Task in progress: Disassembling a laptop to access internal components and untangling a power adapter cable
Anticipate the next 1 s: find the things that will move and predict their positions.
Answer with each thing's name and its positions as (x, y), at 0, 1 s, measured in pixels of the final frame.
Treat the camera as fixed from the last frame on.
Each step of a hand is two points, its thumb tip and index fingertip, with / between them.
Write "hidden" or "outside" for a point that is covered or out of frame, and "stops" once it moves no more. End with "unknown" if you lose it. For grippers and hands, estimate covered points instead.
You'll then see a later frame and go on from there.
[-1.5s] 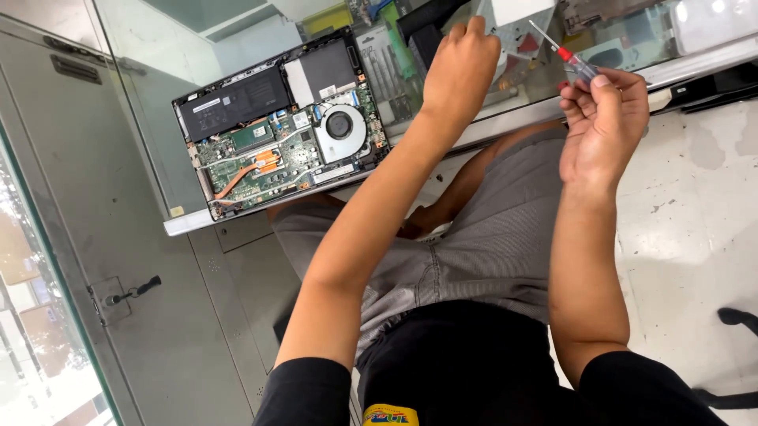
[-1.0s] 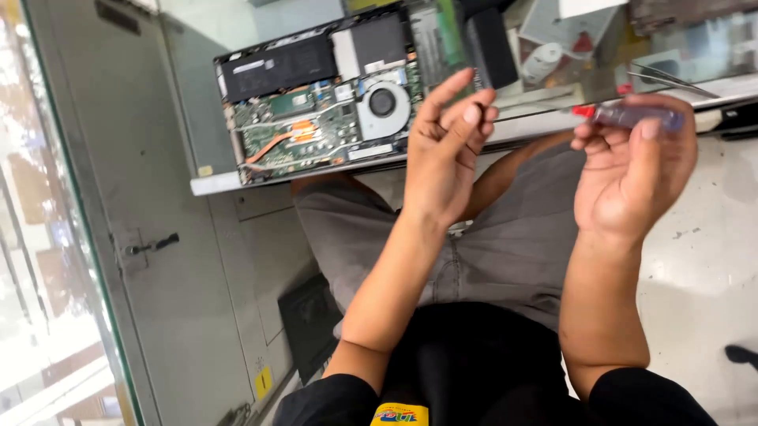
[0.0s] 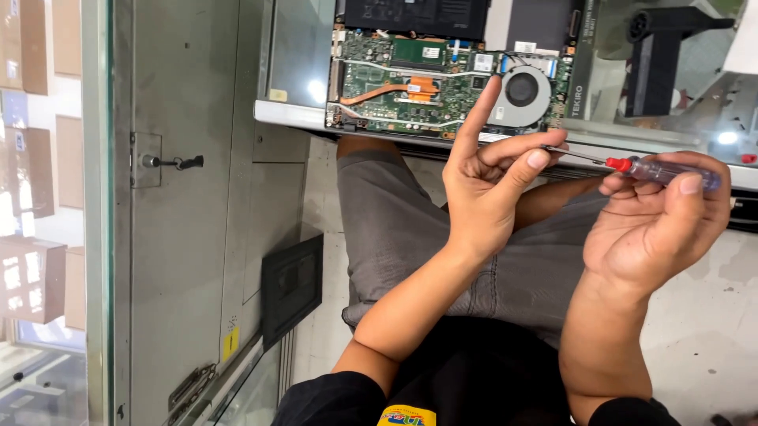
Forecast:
screwdriver with clear handle and red collar: (634, 167) outside
tiny screw: (546, 148) (370, 23)
left hand: (541, 154)/(495, 82) (357, 65)/(344, 42)
right hand: (692, 175)/(665, 165) outside

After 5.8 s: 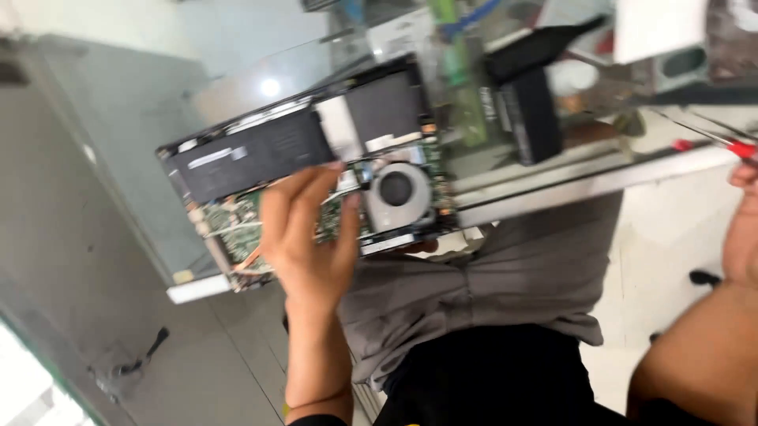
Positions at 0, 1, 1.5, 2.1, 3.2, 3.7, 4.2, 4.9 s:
screwdriver with clear handle and red collar: hidden (747, 199) (747, 198) (749, 206) (612, 315) (591, 354) (572, 336) (368, 151)
tiny screw: hidden hidden hidden hidden hidden (479, 345) (456, 363) (310, 169)
left hand: (344, 188)/(336, 167) (590, 90)/(595, 76) (606, 90)/(619, 74) (644, 69)/(674, 56) (470, 294)/(425, 233) (473, 361)/(347, 276) (438, 358)/outside (223, 245)/(176, 235)

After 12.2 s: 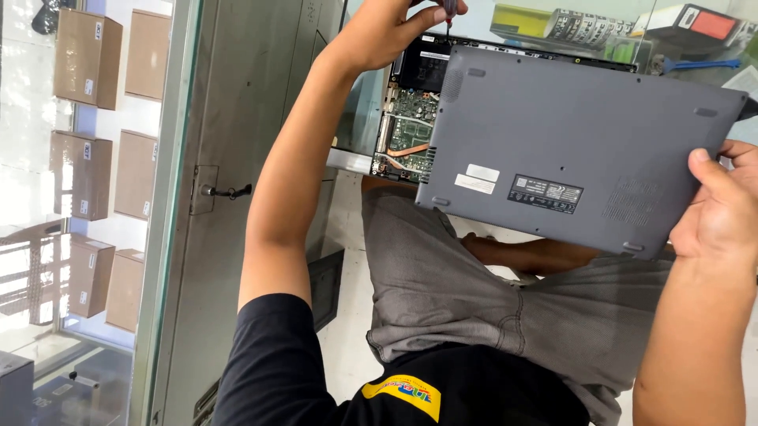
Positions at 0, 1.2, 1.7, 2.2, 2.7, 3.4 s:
screwdriver with clear handle and red collar: (450, 9) outside (468, 3) outside outside (383, 27)
gray laptop bottom cover: (574, 151) hidden hidden (591, 190) (520, 137) (524, 103)
left hand: (441, 10)/(452, 12) (473, 12)/outside (458, 7)/(470, 4) outside outside (405, 27)/(401, 11)

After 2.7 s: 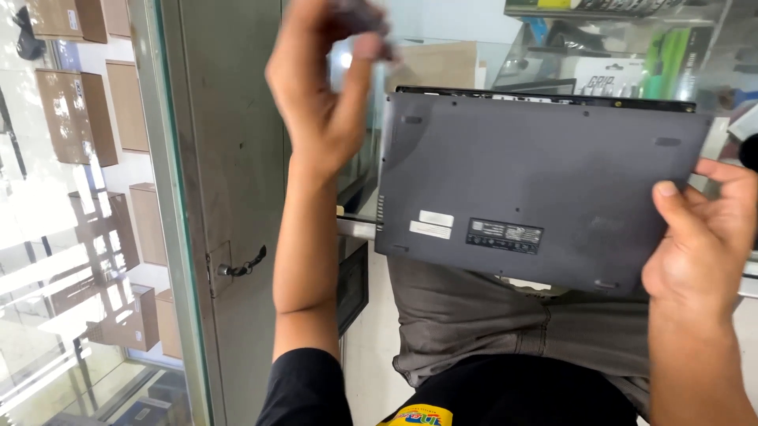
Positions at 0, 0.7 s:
screwdriver with clear handle and red collar: (361, 24) (367, 110)
gray laptop bottom cover: (535, 192) (537, 174)
left hand: (364, 32)/(360, 8) (391, 108)/(385, 87)
right hand: (661, 185)/(703, 168) (676, 176)/(700, 159)

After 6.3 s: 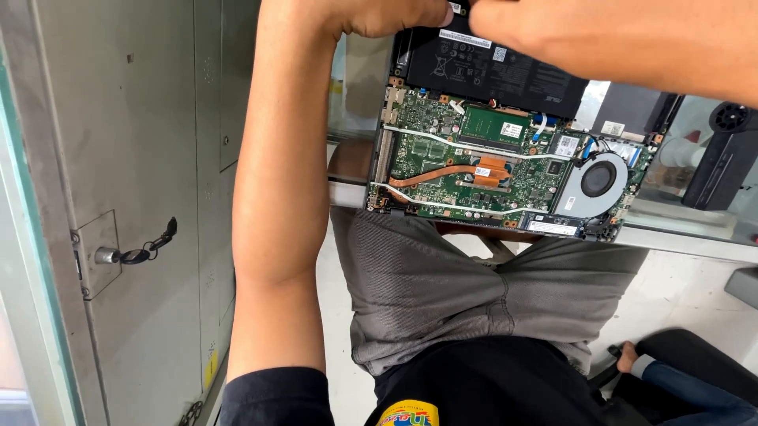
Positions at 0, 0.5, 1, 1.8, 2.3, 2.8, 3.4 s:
screwdriver with clear handle and red collar: hidden hidden (721, 45) (657, 182) (686, 196) stops

